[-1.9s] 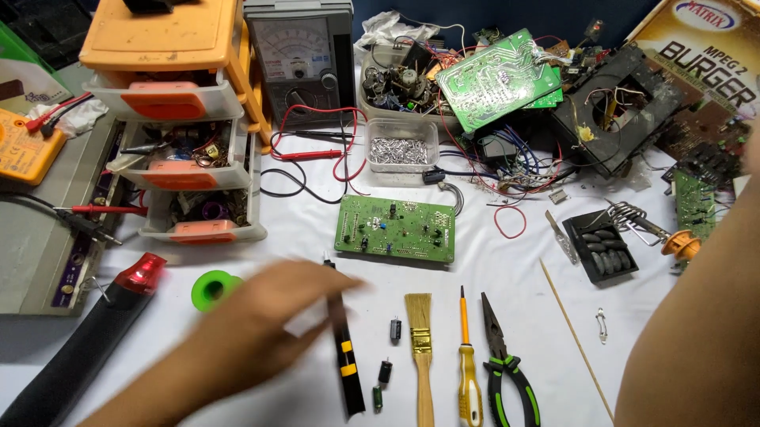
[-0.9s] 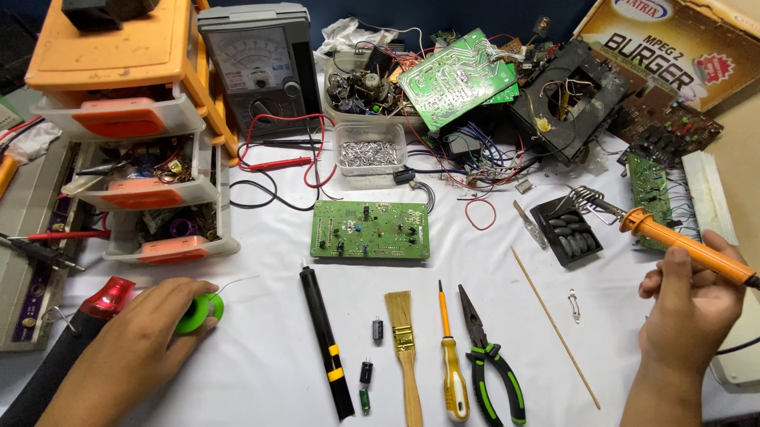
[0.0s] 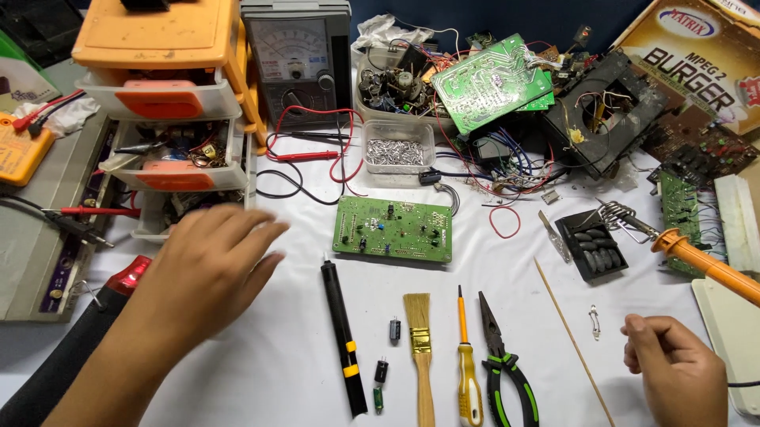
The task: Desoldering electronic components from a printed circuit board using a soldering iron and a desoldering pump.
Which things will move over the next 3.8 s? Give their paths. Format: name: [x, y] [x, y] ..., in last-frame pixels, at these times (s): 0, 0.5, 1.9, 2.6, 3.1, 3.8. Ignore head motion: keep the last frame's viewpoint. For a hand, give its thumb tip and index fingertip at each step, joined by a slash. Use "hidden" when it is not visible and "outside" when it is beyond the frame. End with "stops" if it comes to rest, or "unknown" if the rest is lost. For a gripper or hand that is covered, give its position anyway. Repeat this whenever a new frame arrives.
wooden-handled paintbrush: [423, 359] [423, 359] [480, 282] [501, 167] [449, 166] [450, 169]
left hand: [279, 255]/[282, 226] [369, 248]/[376, 191] [383, 262]/[383, 199] [380, 262]/[380, 185] stops
right hand: [634, 316]/[626, 340] [554, 356]/[549, 339] [468, 303]/[466, 281] [448, 201]/[458, 166] [419, 187]/[420, 163] [414, 193]/[420, 154]

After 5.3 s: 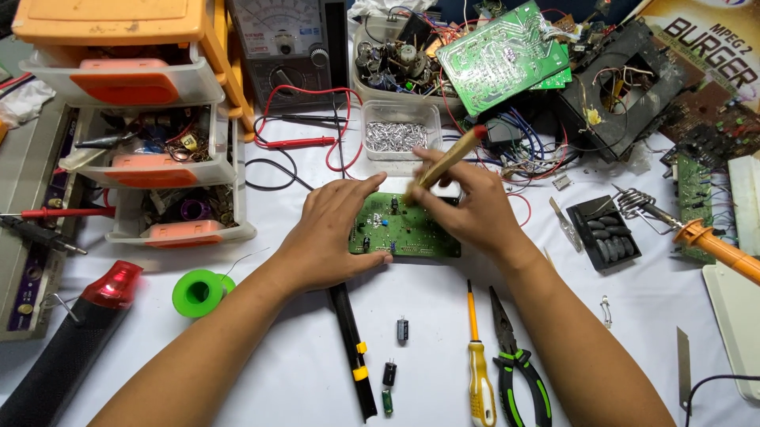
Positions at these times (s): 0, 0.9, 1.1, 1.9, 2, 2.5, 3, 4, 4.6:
right hand: [409, 199]/[409, 153] [414, 186]/[413, 151] [414, 190]/[414, 151] [421, 188]/[416, 157] [422, 196]/[416, 165] [423, 195]/[418, 160] [426, 193]/[420, 157] [426, 196]/[419, 163] [422, 196]/[416, 168]

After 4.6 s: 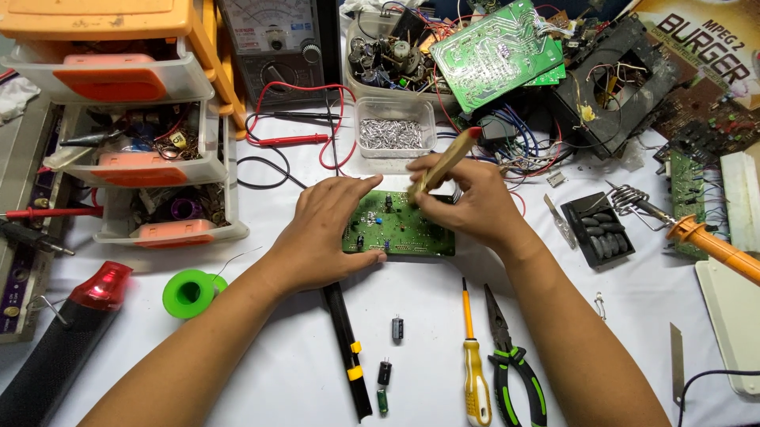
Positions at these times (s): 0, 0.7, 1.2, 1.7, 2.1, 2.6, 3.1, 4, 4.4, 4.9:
right hand: [416, 194]/[411, 166] [418, 198]/[410, 166] [414, 190]/[410, 158] [414, 189]/[409, 154] [408, 194]/[407, 171] [408, 190]/[406, 149] [410, 194]/[406, 171] [411, 190]/[406, 157] [419, 182]/[416, 151] [414, 193]/[408, 168]

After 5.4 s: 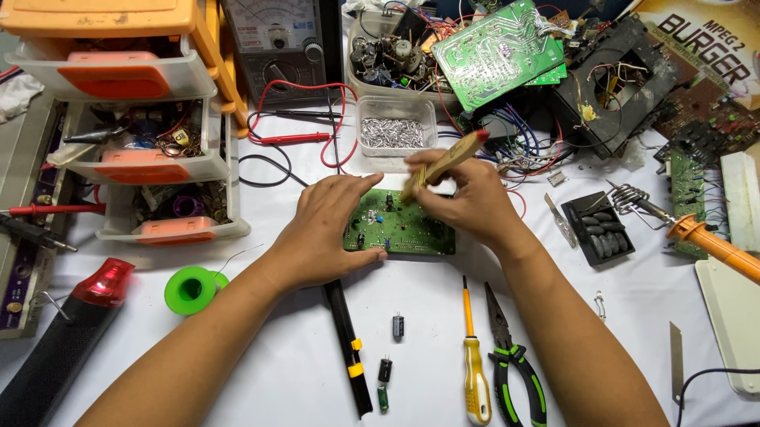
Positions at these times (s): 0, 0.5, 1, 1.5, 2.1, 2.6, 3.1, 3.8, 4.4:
wooden-handled paintbrush: [444, 164] [445, 164] [460, 157] [447, 164] [446, 166] [449, 159] [445, 163] [440, 168] [455, 167]
right hand: [413, 194]/[406, 162] [416, 202]/[406, 168] [421, 185]/[417, 152] [420, 199]/[408, 169] [420, 189]/[413, 163] [417, 190]/[411, 158] [415, 187]/[410, 156] [410, 194]/[406, 175] [420, 180]/[422, 174]

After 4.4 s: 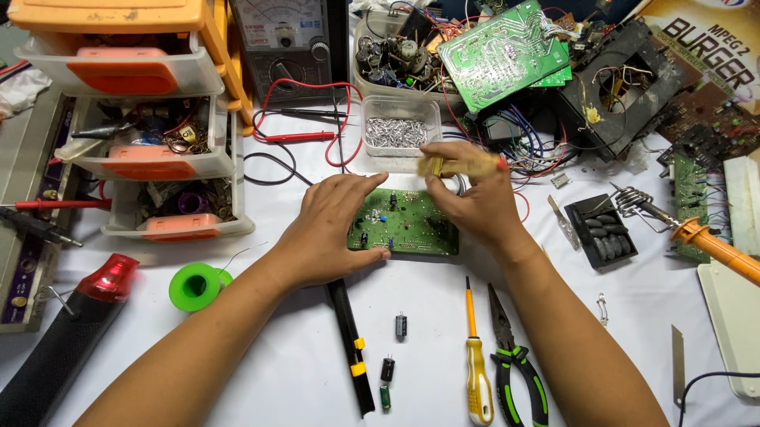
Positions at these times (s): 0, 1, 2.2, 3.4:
wooden-handled paintbrush: [461, 167] [460, 164] [532, 233] [534, 290]
right hand: [425, 180]/[427, 174] [422, 182]/[416, 154] [525, 277]/[523, 257] [551, 337]/[542, 317]

